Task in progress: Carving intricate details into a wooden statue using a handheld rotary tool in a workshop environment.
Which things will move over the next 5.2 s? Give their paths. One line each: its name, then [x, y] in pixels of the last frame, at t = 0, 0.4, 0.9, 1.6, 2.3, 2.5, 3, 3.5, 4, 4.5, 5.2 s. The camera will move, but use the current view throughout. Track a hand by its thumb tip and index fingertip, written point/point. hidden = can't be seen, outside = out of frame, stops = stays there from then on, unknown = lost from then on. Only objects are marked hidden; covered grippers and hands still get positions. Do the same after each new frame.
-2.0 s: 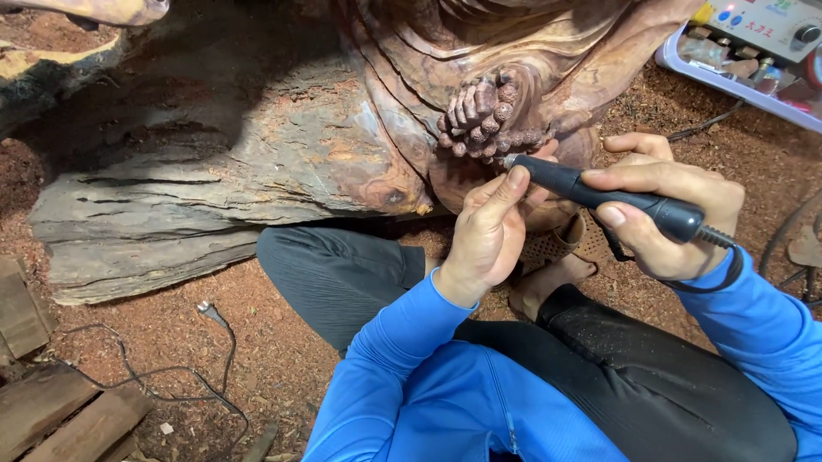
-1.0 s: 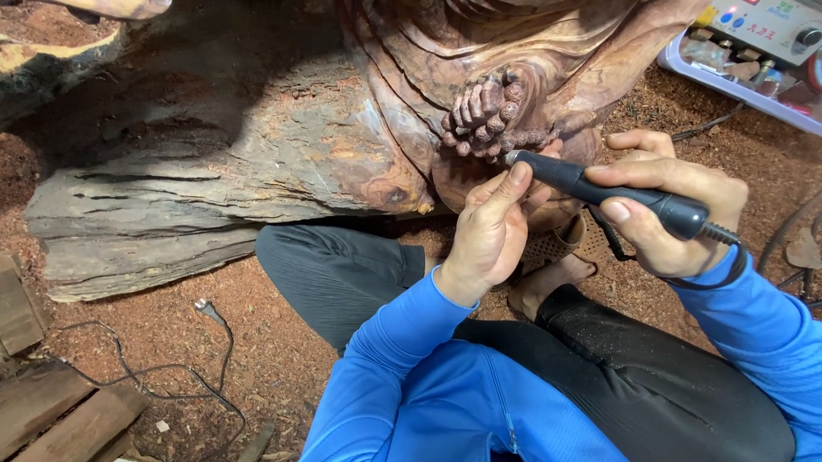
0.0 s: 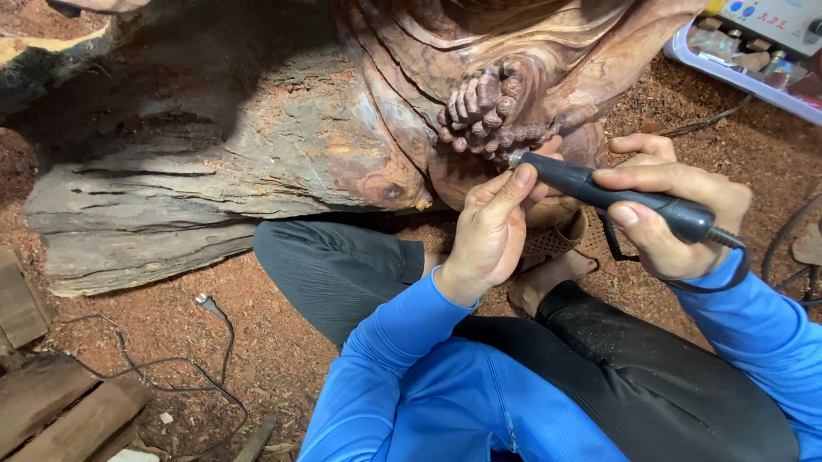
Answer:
black handheld rotary carving tool: [611, 194] [610, 198] [522, 244] [496, 230] [487, 230] [481, 231] [470, 212] [480, 196] [478, 197] [474, 195] [482, 195]
left hand: [523, 170]/[553, 163] [524, 172]/[553, 166] [501, 207]/[542, 154] [484, 170]/[528, 170] [484, 172]/[524, 185] [481, 175]/[517, 195] [479, 175]/[509, 168] [490, 163]/[526, 150] [483, 165]/[534, 136] [477, 163]/[528, 137] [484, 162]/[536, 137]
right hand: [611, 213]/[606, 178] [612, 218]/[604, 182] [484, 305]/[493, 291] [459, 277]/[472, 271] [444, 269]/[457, 264] [439, 270]/[453, 265] [427, 246]/[430, 244] [435, 227]/[443, 229] stops

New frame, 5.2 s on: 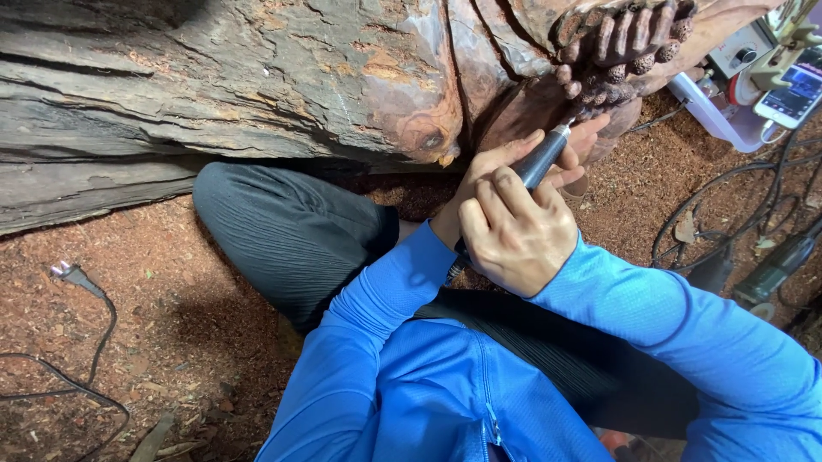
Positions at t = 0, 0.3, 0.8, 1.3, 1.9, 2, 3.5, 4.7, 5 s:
black handheld rotary carving tool: [527, 175] [524, 172] [529, 177] [536, 181] [548, 200] [549, 200] [561, 210] stops
left hand: [537, 137]/[586, 123] [533, 137]/[585, 125] [536, 141]/[586, 130] [538, 143]/[582, 132] [549, 160]/[591, 156] [551, 156]/[591, 136] [554, 151]/[588, 172] [542, 160]/[576, 162] [543, 160]/[577, 164]
right hand: [477, 203]/[482, 203] [473, 204]/[481, 206] [474, 208]/[485, 208] [481, 212]/[493, 215] [508, 237]/[513, 235] [509, 237]/[513, 236] [524, 250]/[523, 239] [549, 224]/[541, 212] [551, 227]/[544, 212]

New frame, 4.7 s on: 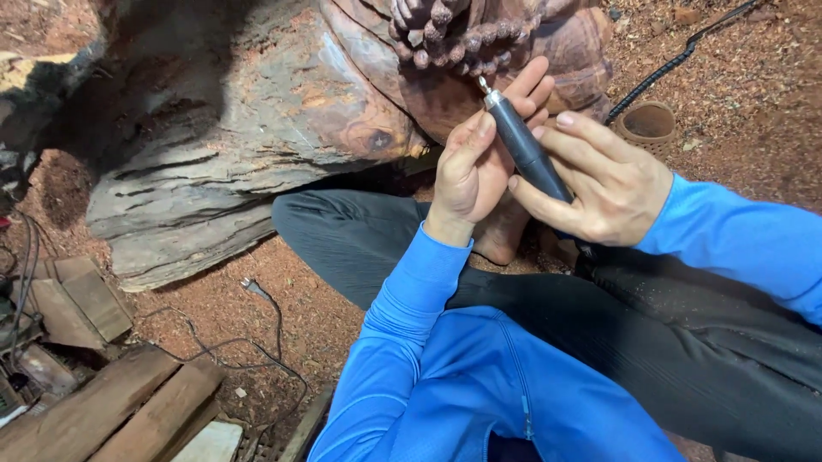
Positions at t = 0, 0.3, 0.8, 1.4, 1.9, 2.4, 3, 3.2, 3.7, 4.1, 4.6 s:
black handheld rotary carving tool: [533, 162] [536, 162] [538, 166] [541, 166] [546, 163] [598, 156] [603, 137] [612, 138] [626, 121] [621, 116] [625, 112]
left hand: [493, 120]/[530, 104] [497, 119]/[534, 105] [501, 121]/[537, 105] [499, 118]/[543, 109] [505, 119]/[549, 107] [525, 122]/[553, 99] [530, 108]/[555, 85] [537, 110]/[556, 103] [536, 100]/[565, 58] [532, 96]/[573, 77] [533, 94]/[571, 72]
right hand: [542, 176]/[513, 170] [544, 178]/[514, 169] [549, 184]/[523, 167] [537, 190]/[519, 175] [543, 191]/[526, 178] [591, 209]/[571, 169] [605, 191]/[585, 148] [637, 219]/[599, 148] [657, 175]/[625, 134] [644, 168]/[613, 132] [643, 161]/[614, 123]

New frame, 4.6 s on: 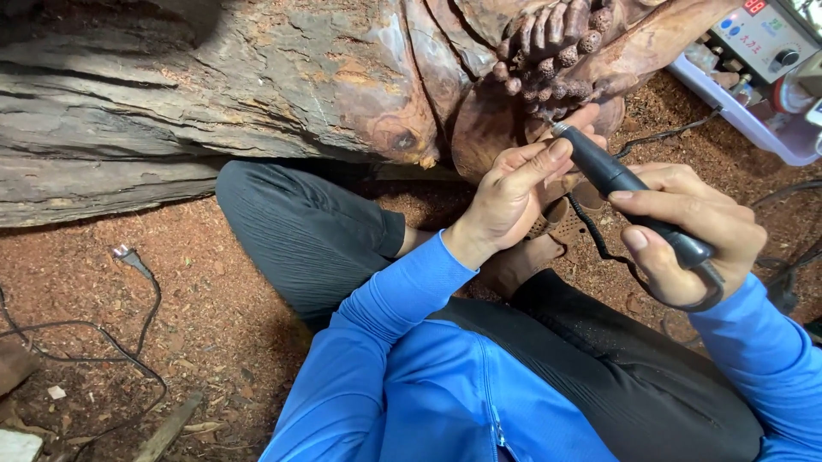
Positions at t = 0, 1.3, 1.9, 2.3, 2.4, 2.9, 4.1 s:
black handheld rotary carving tool: [631, 194] [618, 189] [649, 172] [650, 165] [650, 166] [645, 161] [634, 184]
left hand: [560, 149]/[594, 145] [550, 152]/[576, 149] [561, 151]/[578, 149] [560, 146]/[577, 147] [560, 144]/[578, 145] [557, 139]/[580, 127] [552, 147]/[585, 141]
right hand: [631, 237]/[622, 199] [614, 228]/[607, 191] [660, 203]/[650, 170] [670, 199]/[657, 164] [669, 201]/[656, 166] [656, 194]/[647, 159] [633, 223]/[624, 187]

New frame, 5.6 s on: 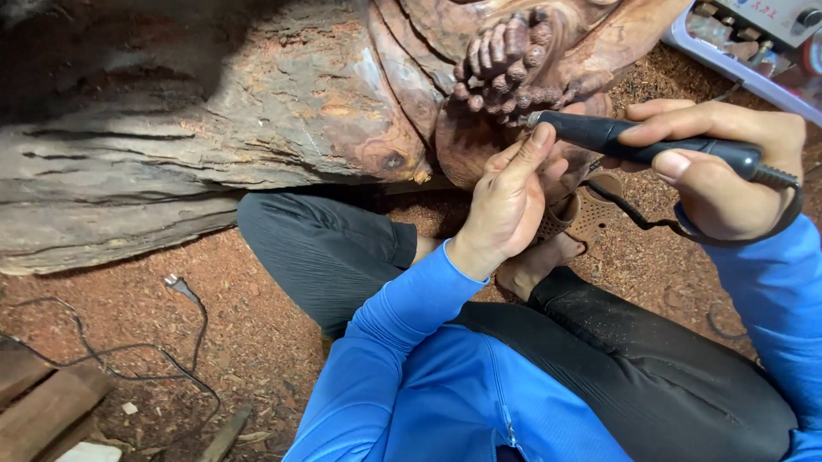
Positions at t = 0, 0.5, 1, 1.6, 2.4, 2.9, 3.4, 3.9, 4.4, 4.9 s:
black handheld rotary carving tool: [645, 144] [643, 132] [649, 132] [649, 137] [563, 207] [547, 214] [539, 215] [533, 215] [536, 218] [522, 222]
left hand: [540, 136]/[566, 123] [536, 139]/[556, 132] [541, 137]/[562, 132] [545, 139]/[563, 138] [520, 163]/[554, 154] [515, 169]/[547, 170] [512, 167]/[543, 171] [508, 165]/[542, 168] [511, 171]/[543, 175] [505, 167]/[537, 177]
right hand: [666, 164]/[645, 134] [664, 145]/[641, 123] [672, 147]/[647, 123] [671, 157]/[647, 127] [555, 247]/[538, 216] [533, 252]/[521, 218] [522, 237]/[513, 217] [514, 237]/[505, 217] [519, 242]/[508, 221] [504, 239]/[492, 220]

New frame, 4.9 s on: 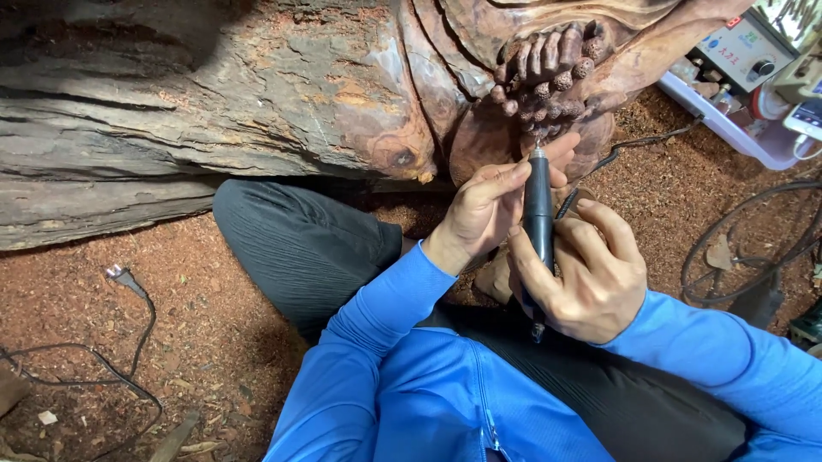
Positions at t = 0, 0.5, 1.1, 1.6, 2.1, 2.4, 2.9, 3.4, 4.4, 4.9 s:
black handheld rotary carving tool: [538, 231] [530, 229] [525, 228] [526, 222] [509, 195] [509, 195] [506, 197] [512, 206] [512, 210] [504, 209]
left hand: [526, 173]/[557, 188] [522, 172]/[552, 185] [519, 171]/[549, 190] [523, 170]/[556, 185] [513, 141]/[546, 161] [513, 142]/[546, 161] [514, 137]/[547, 155] [515, 158]/[546, 177] [514, 154]/[545, 170] [505, 156]/[535, 174]
right hand: [519, 247]/[512, 226] [520, 240]/[504, 223] [515, 238]/[502, 221] [486, 264]/[491, 256] [477, 234]/[478, 227] [476, 237]/[479, 229] [473, 237]/[476, 229] [479, 243]/[480, 235] [477, 246]/[482, 243] [471, 249]/[473, 243]

